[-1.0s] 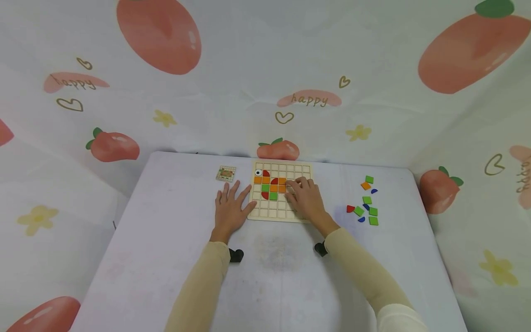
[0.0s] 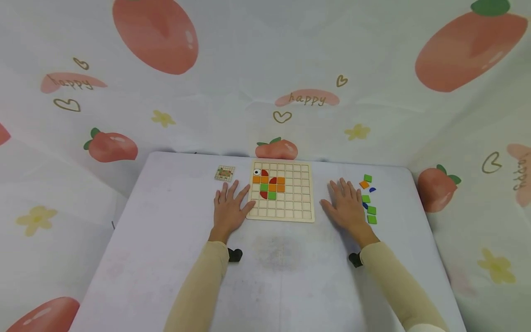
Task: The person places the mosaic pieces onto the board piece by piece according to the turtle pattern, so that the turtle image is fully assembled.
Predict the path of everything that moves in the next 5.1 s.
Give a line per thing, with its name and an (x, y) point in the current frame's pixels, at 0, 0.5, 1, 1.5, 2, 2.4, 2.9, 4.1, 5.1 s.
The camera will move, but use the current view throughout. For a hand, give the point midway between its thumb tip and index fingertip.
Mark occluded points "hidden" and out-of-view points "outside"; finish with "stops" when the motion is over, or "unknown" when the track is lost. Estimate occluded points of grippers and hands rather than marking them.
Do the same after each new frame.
green square tile: (358, 210) (358, 210) (358, 210) (358, 206) (337, 196) (309, 194) (283, 196) stops
right hand: (326, 192) (354, 195) (356, 207) (356, 206) (334, 196) (305, 195) (280, 198) (282, 195) (337, 197)

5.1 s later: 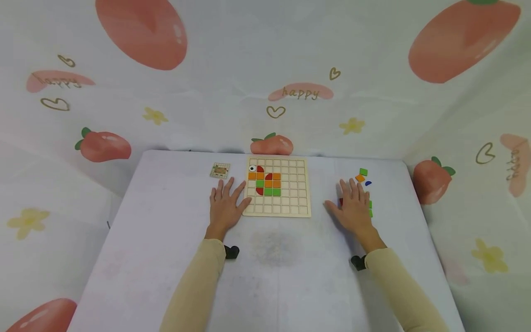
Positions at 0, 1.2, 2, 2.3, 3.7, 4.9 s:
red quarter-circle tile: (341, 201) (341, 199) (314, 185) (300, 181) (292, 177) (292, 177)
right hand: (332, 192) (339, 201) (310, 185) (296, 181) (293, 178) (351, 188)

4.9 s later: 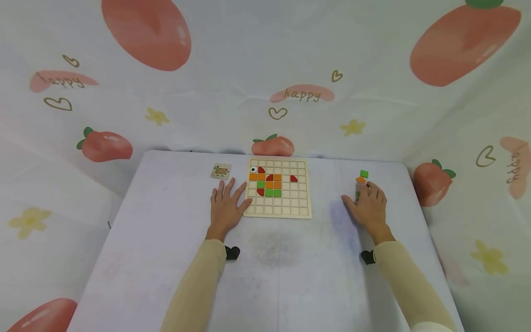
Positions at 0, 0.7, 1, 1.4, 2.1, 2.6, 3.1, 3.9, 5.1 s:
green square tile: (358, 195) (359, 195) (355, 193) (334, 190) (297, 194) stops
right hand: (351, 190) (360, 195) (354, 193) (332, 190) (292, 196) (291, 195) (291, 194) (320, 189) (362, 202)

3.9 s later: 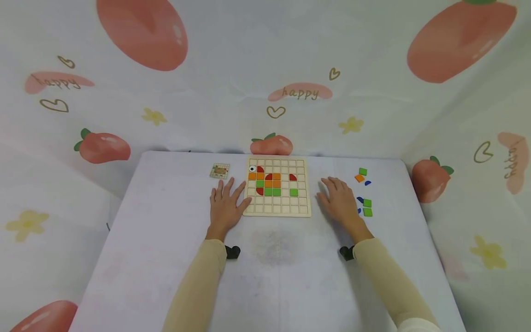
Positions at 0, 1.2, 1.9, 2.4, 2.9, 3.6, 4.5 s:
blue semicircle tile: (360, 199) (360, 199) (355, 193) (332, 185) (305, 183) (301, 183) (301, 185)
right hand: (319, 187) (361, 200) (356, 196) (332, 188) (305, 185) (300, 185) (308, 180)

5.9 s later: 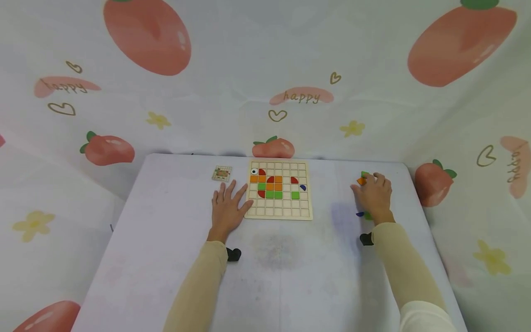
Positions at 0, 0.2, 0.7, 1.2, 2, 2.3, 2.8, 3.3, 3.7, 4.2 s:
orange square tile: (361, 181) (360, 181) (354, 182) (337, 178) (306, 180) (294, 180) (286, 179) stops
right hand: (359, 181) (361, 183) (355, 184) (338, 179) (304, 181) (292, 180) (284, 179) (284, 180) (287, 176) (309, 174)

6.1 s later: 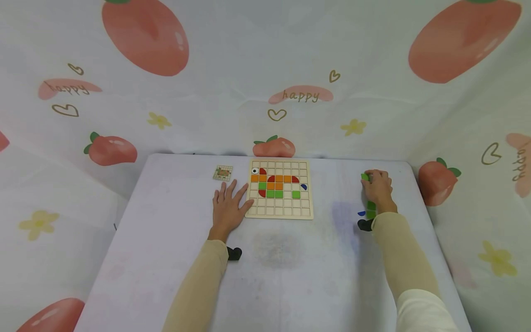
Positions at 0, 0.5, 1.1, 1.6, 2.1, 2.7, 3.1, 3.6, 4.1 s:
green square tile: (365, 176) (363, 175) (340, 172) (318, 174) (295, 181) (287, 185) stops
right hand: (364, 176) (362, 177) (339, 172) (315, 175) (292, 182) (283, 188) (283, 188) (287, 185) (305, 181)

